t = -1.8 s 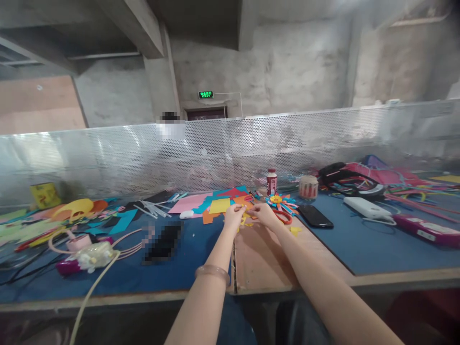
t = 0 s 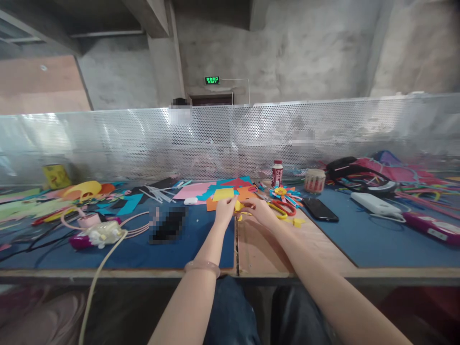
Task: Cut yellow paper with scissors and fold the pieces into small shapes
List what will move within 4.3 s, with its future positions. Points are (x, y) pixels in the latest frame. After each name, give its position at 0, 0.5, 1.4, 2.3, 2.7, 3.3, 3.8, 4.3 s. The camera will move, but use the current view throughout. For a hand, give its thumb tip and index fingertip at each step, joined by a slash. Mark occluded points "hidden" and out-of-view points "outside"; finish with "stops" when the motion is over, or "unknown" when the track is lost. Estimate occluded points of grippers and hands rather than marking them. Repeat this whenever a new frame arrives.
left hand: (238, 195)/(240, 204) (244, 199)/(244, 201) (243, 204)/(246, 200) stops
right hand: (244, 208)/(240, 204) (250, 198)/(248, 201) (253, 203)/(251, 199) (248, 203)/(246, 201) (247, 206)/(246, 204) stops

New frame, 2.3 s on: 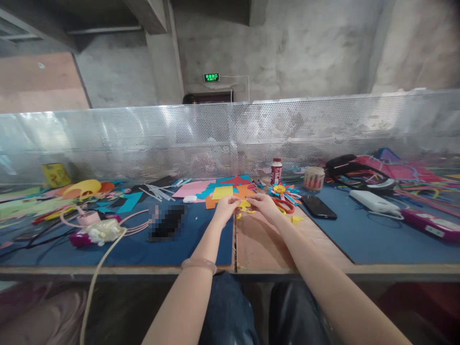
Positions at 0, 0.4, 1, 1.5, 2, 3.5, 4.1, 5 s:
left hand: (243, 200)/(241, 200) (243, 200)/(241, 201) (242, 201)/(240, 201) (241, 202)/(240, 200) (241, 202)/(240, 198) (237, 192)/(238, 196) (232, 190)/(235, 197) (242, 201)/(241, 203)

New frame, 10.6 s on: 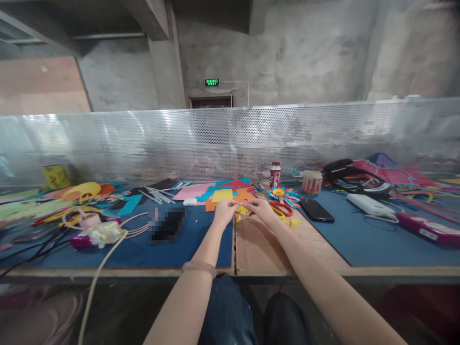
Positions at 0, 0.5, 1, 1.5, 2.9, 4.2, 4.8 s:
yellow paper piece: (242, 209) (246, 209) (246, 205) (245, 202) stops
left hand: (242, 204)/(241, 205) (246, 206)/(244, 209) (245, 203)/(243, 211) (248, 211)/(245, 210) (240, 202)/(240, 200) (240, 195)/(242, 200) (243, 200)/(244, 202)
right hand: (244, 204)/(244, 207) (246, 201)/(247, 205) (248, 199)/(248, 205) (244, 204)/(247, 210) (245, 205)/(244, 200) (245, 202)/(243, 202) (247, 202)/(248, 198)

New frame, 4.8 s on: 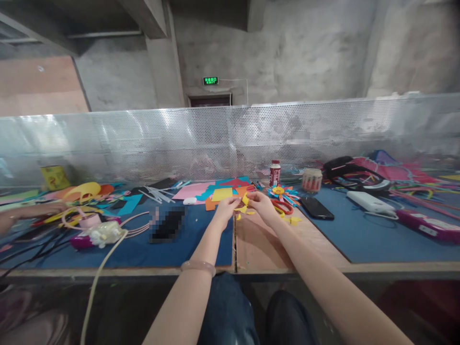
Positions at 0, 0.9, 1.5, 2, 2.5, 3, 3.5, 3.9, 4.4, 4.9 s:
left hand: (242, 198)/(244, 200) (247, 203)/(248, 205) (239, 200)/(238, 201) (237, 203)/(241, 203) (242, 204)/(244, 204) (239, 196)/(242, 201) (236, 193)/(238, 200) stops
right hand: (247, 200)/(248, 197) (249, 200)/(247, 192) (245, 202)/(246, 202) (246, 204)/(240, 202) stops

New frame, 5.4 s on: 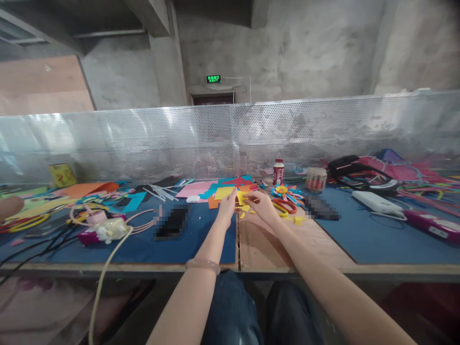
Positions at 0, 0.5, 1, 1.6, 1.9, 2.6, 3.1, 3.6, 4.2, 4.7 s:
left hand: (238, 188)/(240, 197) (240, 190)/(242, 197) (243, 191)/(243, 198) (247, 195)/(246, 200) (245, 197)/(244, 199) stops

